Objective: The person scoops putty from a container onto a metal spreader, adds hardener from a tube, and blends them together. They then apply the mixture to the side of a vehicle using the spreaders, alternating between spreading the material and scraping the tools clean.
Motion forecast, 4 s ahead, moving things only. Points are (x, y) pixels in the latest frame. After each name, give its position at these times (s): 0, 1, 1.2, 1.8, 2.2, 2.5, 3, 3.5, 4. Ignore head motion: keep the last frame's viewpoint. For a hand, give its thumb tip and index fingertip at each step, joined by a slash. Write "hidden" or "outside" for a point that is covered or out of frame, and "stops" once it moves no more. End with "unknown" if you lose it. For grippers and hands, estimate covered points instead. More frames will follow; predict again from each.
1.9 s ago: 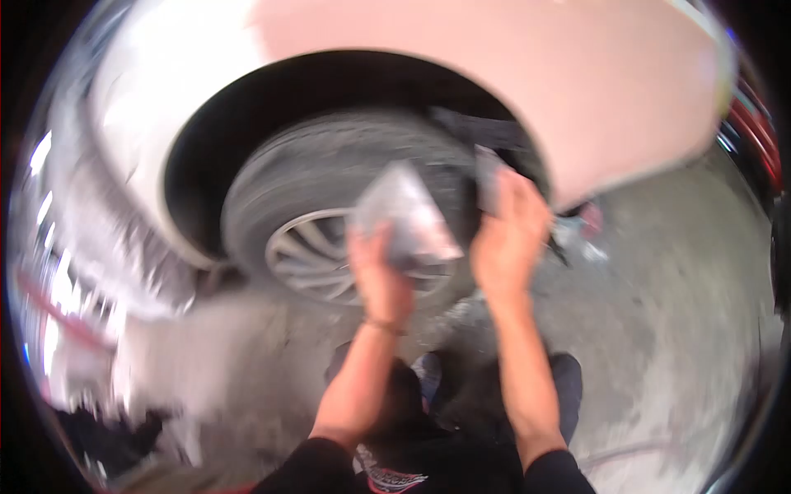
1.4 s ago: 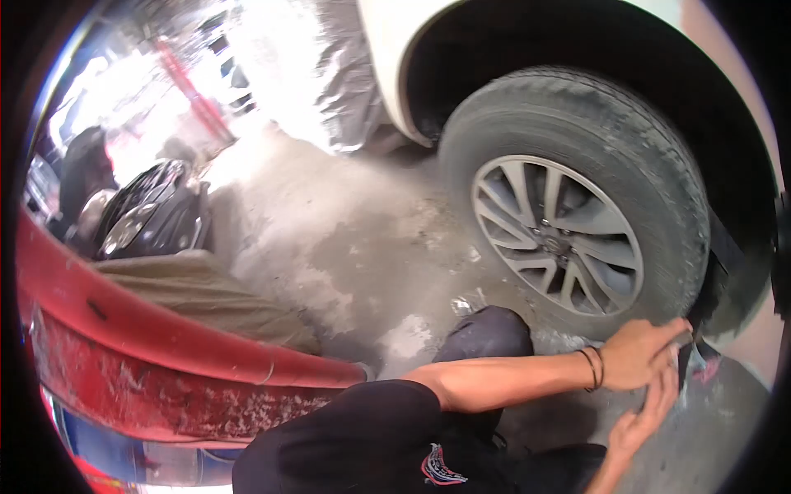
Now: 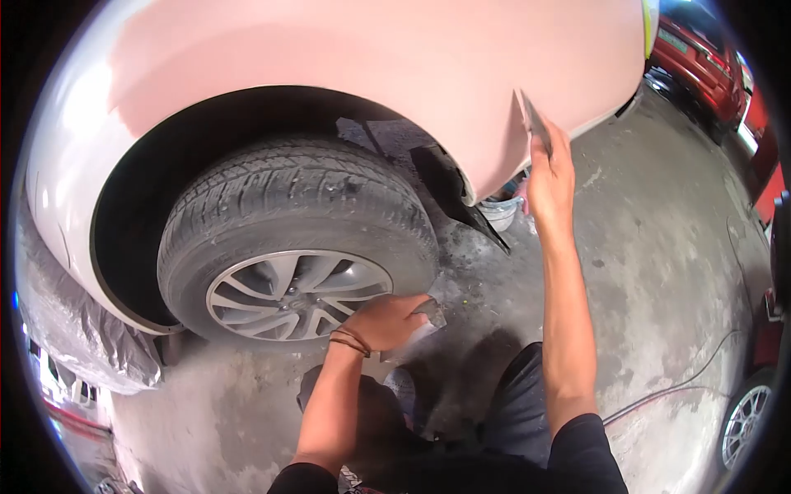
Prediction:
wide metal spreader with putty smear: (419, 327) (406, 343) (400, 338) (410, 338) (390, 337) (388, 335) (397, 331) (401, 328) (397, 323)
thin metal spreader: (534, 121) (558, 108) (520, 111) (560, 134) (509, 146) (439, 203) (555, 128) (512, 199) (554, 110)
left hand: (425, 320)/(429, 299) (410, 337)/(410, 315) (409, 333)/(404, 311) (418, 329)/(416, 307) (398, 328)/(398, 305) (393, 327)/(391, 305) (403, 322)/(403, 302) (407, 317)/(405, 296) (401, 312)/(400, 293)
right hand: (542, 137)/(540, 109) (558, 132)/(563, 97) (523, 146)/(526, 103) (561, 154)/(566, 120) (511, 178)/(519, 132) (449, 236)/(456, 185) (549, 149)/(553, 119) (509, 218)/(514, 184) (556, 126)/(554, 98)

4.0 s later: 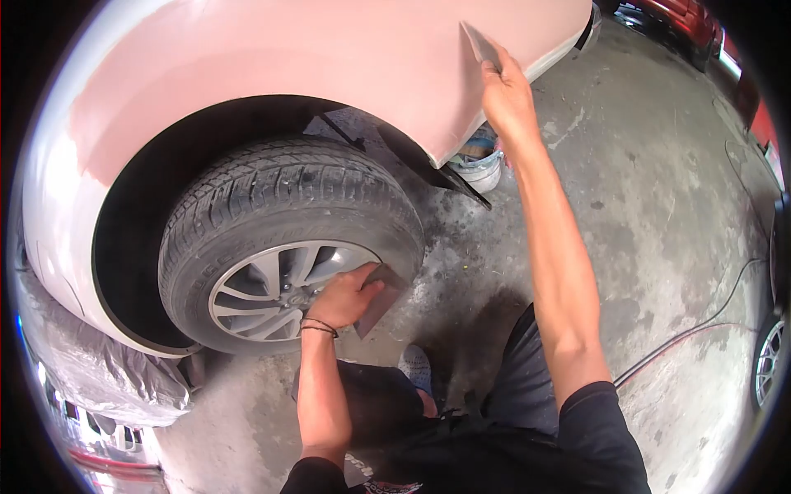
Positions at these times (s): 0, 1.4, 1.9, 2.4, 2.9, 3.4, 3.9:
wide metal spreader with putty smear: (378, 298) (349, 229) (333, 232) (367, 255) (397, 235) (417, 240) (335, 230)
thin metal spreader: (481, 48) (510, 86) (399, 218) (424, 235) (453, 255) (485, 278) (534, 132)
left hand: (380, 286)/(378, 267) (320, 230)/(323, 210) (322, 259)/(309, 232) (364, 274)/(346, 249) (369, 239)/(365, 231) (405, 223)/(410, 204) (308, 226)/(303, 208)
right hand: (487, 64)/(479, 36) (501, 99)/(508, 80) (411, 233)/(401, 197) (381, 300)/(376, 284) (420, 314)/(414, 287) (493, 292)/(472, 279) (526, 155)/(524, 126)

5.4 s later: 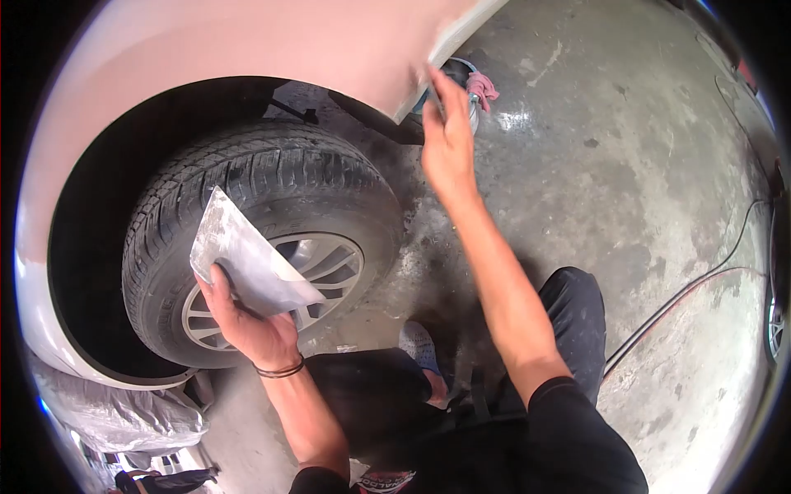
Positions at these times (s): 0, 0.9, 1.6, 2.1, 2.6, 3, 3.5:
wide metal spreader with putty smear: (248, 259) (233, 275) (240, 268) (275, 244) (256, 238) (334, 280) (395, 367)
thin metal spreader: (435, 94) (399, 115) (421, 37) (357, 194) (449, 67) (386, 142) (505, 326)
left hand: (212, 272)/(204, 244) (202, 289)/(194, 261) (202, 284)/(197, 252) (240, 252)/(242, 226) (218, 251)/(226, 222) (287, 230)/(320, 203) (350, 320)/(384, 323)
right hand: (422, 115)/(423, 74) (396, 127)/(392, 92) (430, 61)/(422, 21) (350, 217)/(335, 175) (459, 89)/(446, 55) (410, 149)/(391, 107) (523, 361)/(503, 288)

